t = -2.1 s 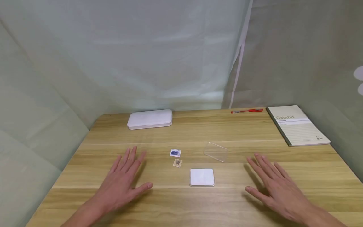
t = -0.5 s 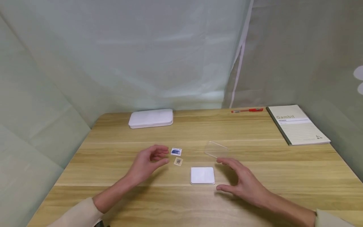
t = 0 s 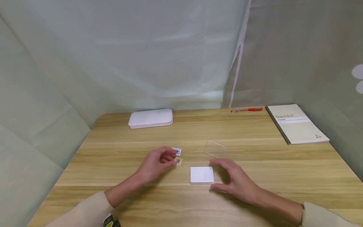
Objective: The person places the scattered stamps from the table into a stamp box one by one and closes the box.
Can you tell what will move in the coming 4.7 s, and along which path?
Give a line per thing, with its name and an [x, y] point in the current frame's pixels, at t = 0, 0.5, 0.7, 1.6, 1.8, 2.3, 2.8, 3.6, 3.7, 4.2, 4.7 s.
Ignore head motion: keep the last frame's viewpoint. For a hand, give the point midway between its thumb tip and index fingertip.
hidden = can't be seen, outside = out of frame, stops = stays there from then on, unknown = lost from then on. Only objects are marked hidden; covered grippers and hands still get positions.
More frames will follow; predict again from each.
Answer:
beige postage stamp: [178, 161] [178, 161] [178, 162] [178, 162] [178, 162] [177, 160] [180, 157] [202, 165] [205, 167] [212, 175] [210, 174]
left hand: [170, 159] [172, 161] [172, 161] [173, 162] [173, 163] [172, 161] [175, 157] [196, 163] [199, 165] [206, 173] [204, 172]

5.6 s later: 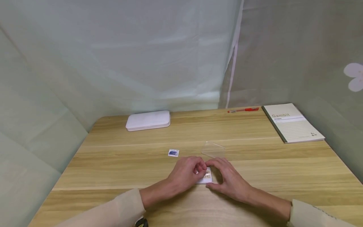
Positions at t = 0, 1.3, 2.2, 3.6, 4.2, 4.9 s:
left hand: [199, 172] [195, 165] [168, 144] [166, 152] stops

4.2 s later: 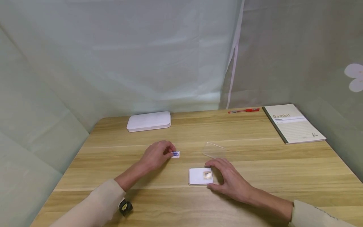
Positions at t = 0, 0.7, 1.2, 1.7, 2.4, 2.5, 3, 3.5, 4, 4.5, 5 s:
blue and white postage stamp: [175, 154] [177, 153] [179, 151] [184, 157] [193, 170] [193, 172] [196, 176] stops
left hand: [167, 154] [169, 152] [171, 150] [177, 156] [185, 168] [186, 170] [189, 174] stops

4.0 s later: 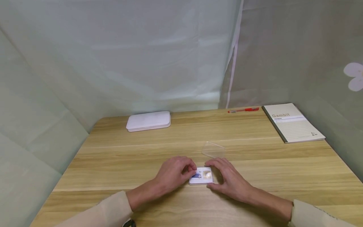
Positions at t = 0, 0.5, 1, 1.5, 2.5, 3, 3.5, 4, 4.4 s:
right hand: [200, 176] [200, 176] [200, 176] [200, 175] [200, 176] [200, 176] [200, 175] [200, 176] [201, 168]

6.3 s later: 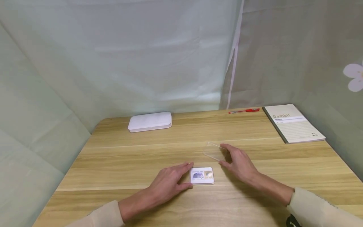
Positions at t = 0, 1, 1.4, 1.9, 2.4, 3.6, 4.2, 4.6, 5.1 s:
clear plastic box lid: [214, 151] [206, 163] [202, 169] [202, 172] stops
left hand: [187, 175] [184, 169] [187, 167] [188, 172] [188, 175] stops
right hand: [215, 154] [207, 165] [204, 170] [203, 173] stops

